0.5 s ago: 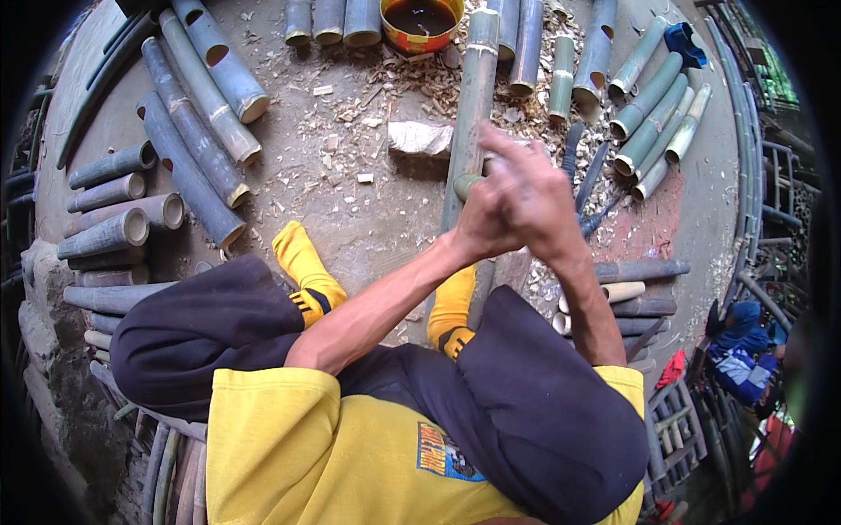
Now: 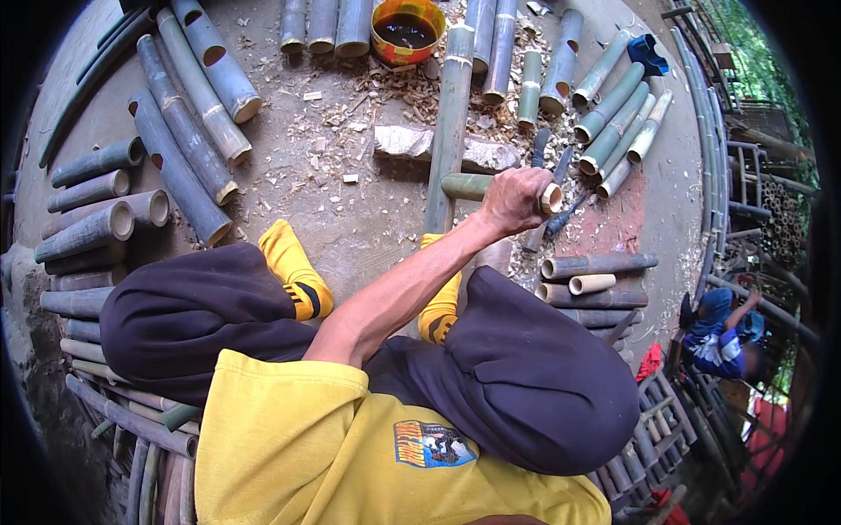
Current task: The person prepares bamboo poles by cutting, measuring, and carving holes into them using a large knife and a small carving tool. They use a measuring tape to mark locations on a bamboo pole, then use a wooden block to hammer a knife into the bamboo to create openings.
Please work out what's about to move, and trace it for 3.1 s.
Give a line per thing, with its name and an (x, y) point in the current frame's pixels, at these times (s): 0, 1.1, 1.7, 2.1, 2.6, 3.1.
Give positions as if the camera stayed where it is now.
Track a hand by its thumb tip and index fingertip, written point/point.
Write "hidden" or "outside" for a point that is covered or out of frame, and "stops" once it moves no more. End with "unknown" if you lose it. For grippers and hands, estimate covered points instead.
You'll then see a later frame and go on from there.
short green bamboo tube: (497, 192) (482, 188) (479, 184) (477, 201) (408, 92) (282, 120)
left hand: (549, 205)/(546, 189) (509, 213)/(518, 175) (483, 201)/(482, 187) (488, 211)/(483, 194) (412, 132)/(394, 109) (336, 91)/(333, 77)
right hand: (523, 269)/(546, 248) (494, 307)/(525, 284) (494, 164)/(492, 178) (501, 183)/(496, 197) (555, 146)/(556, 143) (480, 81)/(505, 66)

